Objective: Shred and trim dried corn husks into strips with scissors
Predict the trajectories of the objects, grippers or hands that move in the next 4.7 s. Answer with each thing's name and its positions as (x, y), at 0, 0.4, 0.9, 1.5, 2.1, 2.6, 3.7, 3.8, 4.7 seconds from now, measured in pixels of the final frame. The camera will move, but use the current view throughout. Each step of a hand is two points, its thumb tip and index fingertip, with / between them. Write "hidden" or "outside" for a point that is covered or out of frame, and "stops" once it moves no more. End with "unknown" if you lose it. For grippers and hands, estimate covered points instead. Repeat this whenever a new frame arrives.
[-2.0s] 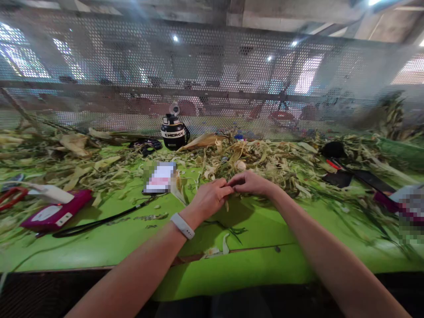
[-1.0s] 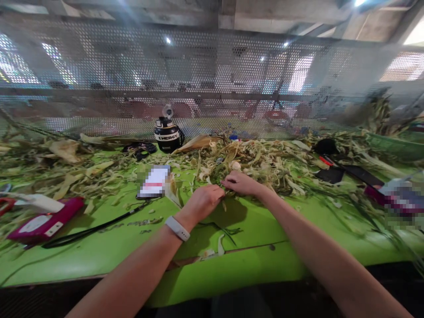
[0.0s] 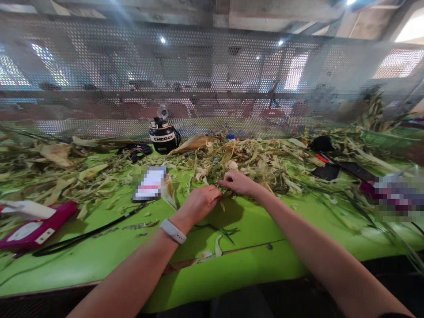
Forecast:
bundle of green and pale husk strips: (221, 193) (221, 193) (222, 193) (222, 190) (225, 182) (223, 188) (218, 184) stops
left hand: (219, 198)/(220, 201) (218, 198)/(219, 202) (218, 197)/(219, 202) (219, 194)/(221, 194) (222, 198)/(225, 198) (221, 198)/(224, 193) (217, 187)/(216, 188) stops
right hand: (214, 182)/(228, 187) (216, 187)/(228, 189) (218, 187)/(223, 191) (219, 184)/(226, 186) (227, 168)/(233, 173) (229, 190)/(219, 187) (229, 186)/(222, 187) (226, 191)/(220, 189) (220, 191)/(221, 190)

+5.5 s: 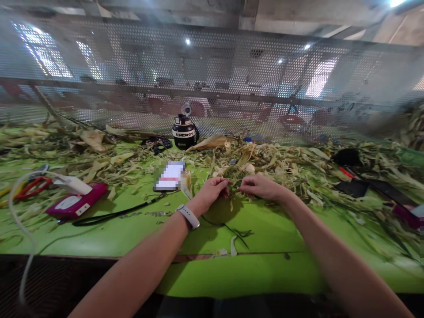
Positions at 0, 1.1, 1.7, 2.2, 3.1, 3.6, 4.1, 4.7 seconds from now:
bundle of green and pale husk strips: (233, 185) (235, 179) (233, 178) (233, 182) (231, 183) (228, 181) (233, 180) (232, 175)
left hand: (231, 181)/(231, 185) (227, 178)/(228, 183) (226, 169)/(230, 168) (231, 176)/(232, 179) (224, 180)/(228, 177) (230, 175)/(227, 184) (238, 187)/(233, 190) (218, 170)/(217, 171)
right hand: (238, 189)/(241, 194) (245, 182)/(252, 186) (243, 170)/(249, 176) (233, 181)/(242, 186) (234, 176)/(241, 182) (226, 187)/(232, 193) (231, 175)/(236, 182) (244, 174)/(252, 179)

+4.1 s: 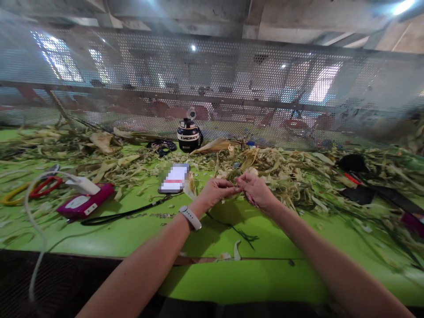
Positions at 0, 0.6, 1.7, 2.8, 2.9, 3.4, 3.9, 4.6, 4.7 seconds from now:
black-handled scissors: (261, 196) (261, 196) (261, 196) (261, 196) (261, 196) (260, 194) (262, 197) (273, 199) (271, 204)
bundle of green and pale husk strips: (237, 184) (236, 179) (245, 185) (244, 179) (244, 180) (243, 184) (241, 184) (237, 184) (236, 182)
left hand: (242, 191)/(237, 194) (222, 173)/(221, 174) (240, 186)/(230, 195) (238, 185)/(230, 183) (238, 186)/(228, 182) (232, 181)/(225, 180) (228, 177)/(220, 177) (224, 174)/(215, 174) (222, 173)/(214, 173)
right hand: (235, 179)/(239, 186) (248, 178)/(255, 183) (257, 165)/(265, 173) (264, 169)/(266, 169) (265, 173)/(266, 176) (265, 197)/(263, 195) (268, 203)/(266, 199) (278, 204)/(276, 201) (276, 207)/(272, 204)

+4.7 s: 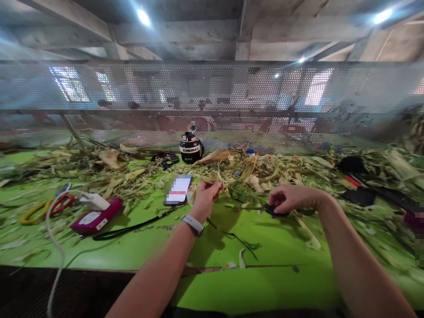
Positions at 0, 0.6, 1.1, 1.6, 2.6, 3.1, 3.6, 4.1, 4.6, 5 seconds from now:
black-handled scissors: (272, 210) (254, 189) (252, 189) (253, 191) (254, 195) (255, 195) (257, 197) (254, 198) (251, 197) (251, 199)
left hand: (223, 182)/(216, 183) (225, 183)/(221, 182) (225, 182)/(225, 183) (225, 183)/(229, 184) (226, 182)/(228, 183) (227, 184)/(228, 183) (217, 176)/(214, 177) (220, 177)/(216, 178) stops
right hand: (277, 213)/(273, 210) (258, 195)/(257, 188) (260, 195)/(257, 190) (259, 198)/(256, 191) (255, 200)/(254, 197) (254, 198)/(256, 198) (253, 201)/(258, 204) (250, 201)/(254, 203) (247, 201)/(252, 204) (246, 203)/(252, 205)

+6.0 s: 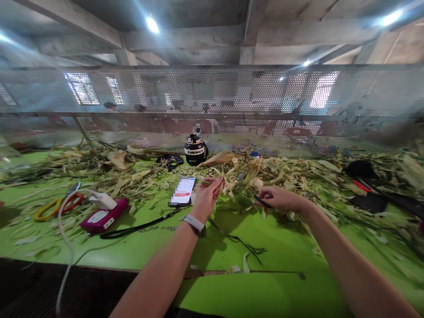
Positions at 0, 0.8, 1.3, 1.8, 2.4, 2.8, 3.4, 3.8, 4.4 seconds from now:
black-handled scissors: (260, 201) (253, 197) (253, 195) (253, 194) (253, 194) (254, 194) (252, 193) (250, 194) (258, 182)
left hand: (222, 180)/(213, 181) (224, 180)/(215, 180) (231, 184)/(223, 184) stops
right hand: (253, 204)/(260, 204) (243, 200)/(252, 203) (243, 197)/(252, 201) (244, 197)/(253, 201) (243, 198)/(253, 201) (244, 196)/(252, 202) (244, 196)/(254, 199) (241, 195)/(252, 200) (248, 183)/(255, 186)

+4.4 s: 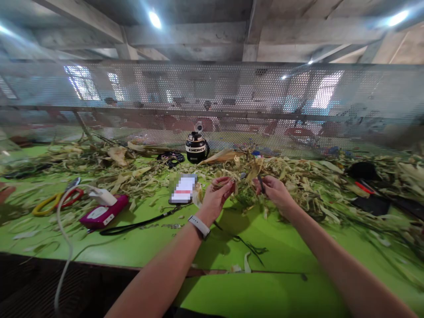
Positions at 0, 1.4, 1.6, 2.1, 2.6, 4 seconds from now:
black-handled scissors: (260, 181) (254, 194) (256, 195) (255, 196) (255, 196) (270, 171)
left hand: (233, 184)/(227, 179) (224, 181)/(223, 171) (224, 181)/(224, 171) (226, 182)/(225, 172) (226, 182)/(224, 172) (235, 186)/(239, 187)
right hand: (251, 182)/(258, 185) (255, 201)/(260, 205) (254, 204)/(260, 206) (250, 201)/(257, 204) (247, 203)/(255, 202) (267, 169)/(262, 177)

